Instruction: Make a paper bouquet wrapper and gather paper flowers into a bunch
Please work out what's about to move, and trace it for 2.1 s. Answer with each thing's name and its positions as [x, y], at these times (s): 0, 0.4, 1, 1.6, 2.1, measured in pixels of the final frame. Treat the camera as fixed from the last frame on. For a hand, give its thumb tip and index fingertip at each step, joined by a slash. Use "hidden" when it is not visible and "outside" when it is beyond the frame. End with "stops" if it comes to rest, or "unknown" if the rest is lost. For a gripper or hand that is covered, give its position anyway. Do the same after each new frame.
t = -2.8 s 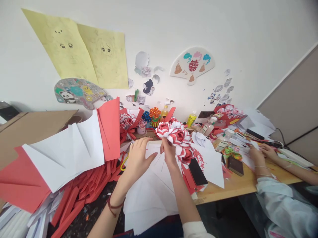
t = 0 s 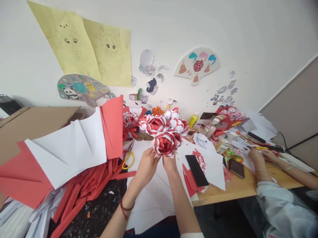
bunch of red and white paper flowers: [164, 132] [163, 144] [159, 141] [160, 138] [158, 137]
left hand: [160, 154]/[161, 157] [153, 154]/[156, 147] [153, 155]/[152, 159] [151, 152]/[150, 155] [151, 151]/[151, 154]

